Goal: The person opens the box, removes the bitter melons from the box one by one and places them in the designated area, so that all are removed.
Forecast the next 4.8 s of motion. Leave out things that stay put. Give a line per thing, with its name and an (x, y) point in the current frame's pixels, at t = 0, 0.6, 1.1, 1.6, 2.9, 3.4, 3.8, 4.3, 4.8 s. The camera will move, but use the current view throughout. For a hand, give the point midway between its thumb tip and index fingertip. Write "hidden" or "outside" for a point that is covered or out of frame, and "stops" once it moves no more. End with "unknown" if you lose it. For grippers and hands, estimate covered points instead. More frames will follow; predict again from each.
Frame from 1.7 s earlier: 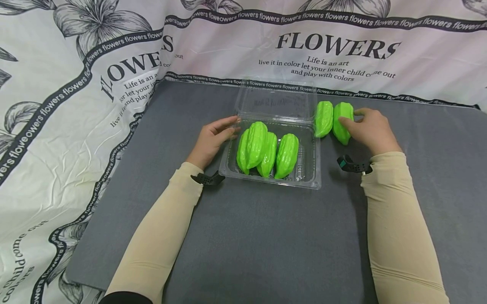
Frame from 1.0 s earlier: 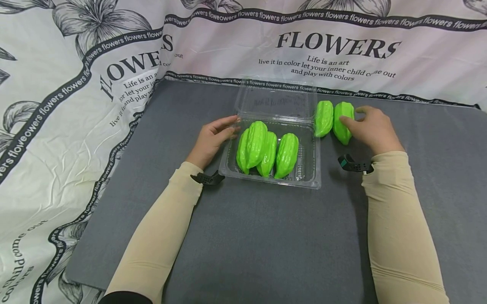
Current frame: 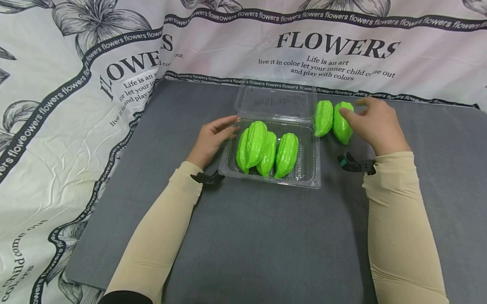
right hand: (352, 105) (339, 107) (322, 114) (310, 122) (292, 135) (290, 139) stops

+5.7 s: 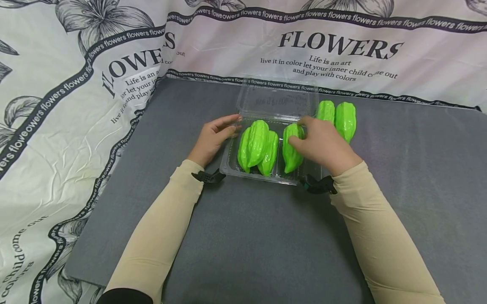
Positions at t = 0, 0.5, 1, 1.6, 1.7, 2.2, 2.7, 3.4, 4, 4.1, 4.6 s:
green bitter melon: (293, 148) (296, 145) (301, 142) (317, 133) (319, 132) (345, 122) (358, 119) (370, 116) (372, 117) (372, 117) (370, 121)
right hand: (297, 131) (301, 128) (306, 124) (325, 114) (327, 113) (357, 102) (373, 99) (386, 99) (390, 101) (389, 102) (384, 107)

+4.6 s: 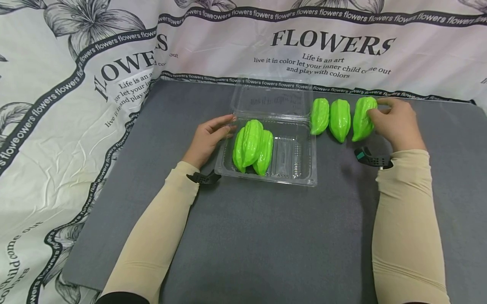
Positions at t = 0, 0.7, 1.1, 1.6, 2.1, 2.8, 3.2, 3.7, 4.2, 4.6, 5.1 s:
right hand: (377, 103) (372, 108) (369, 107) (368, 108) (371, 106) (373, 100) (374, 96) (374, 92) (367, 90) (358, 87) (345, 89)

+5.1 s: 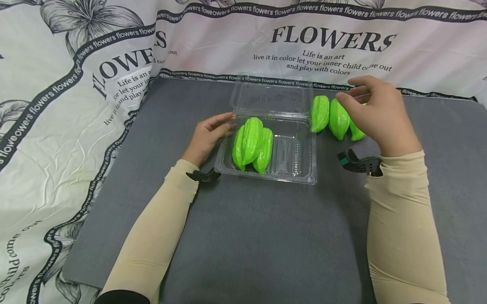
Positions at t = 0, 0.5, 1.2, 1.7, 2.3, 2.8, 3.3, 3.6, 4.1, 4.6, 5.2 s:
green bitter melon: (253, 140) (253, 140) (253, 140) (253, 140) (253, 140) (253, 140) (253, 140) (253, 138) (263, 128) (279, 115) (293, 108)
right hand: (345, 86) (324, 94) (294, 107) (275, 120) (259, 134) (254, 142) (256, 138) (257, 136) (269, 123) (285, 110) (298, 103)

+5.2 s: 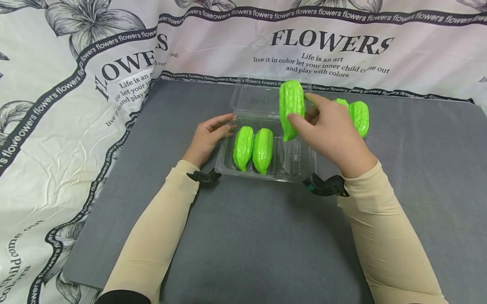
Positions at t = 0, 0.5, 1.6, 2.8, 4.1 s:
green bitter melon: (292, 110) (301, 108) (349, 128) (331, 158) (321, 159)
right hand: (298, 105) (306, 102) (355, 121) (340, 161) (330, 161)

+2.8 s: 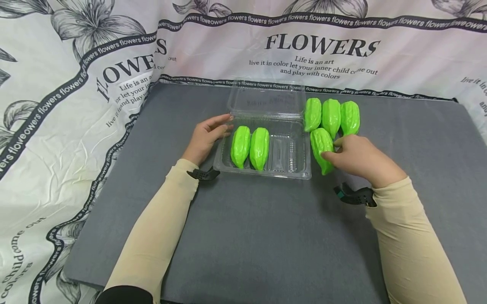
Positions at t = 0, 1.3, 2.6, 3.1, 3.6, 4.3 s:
green bitter melon: (323, 150) (315, 152) (314, 145) stops
right hand: (332, 157) (323, 158) (332, 149) (318, 144) (290, 130) (280, 124)

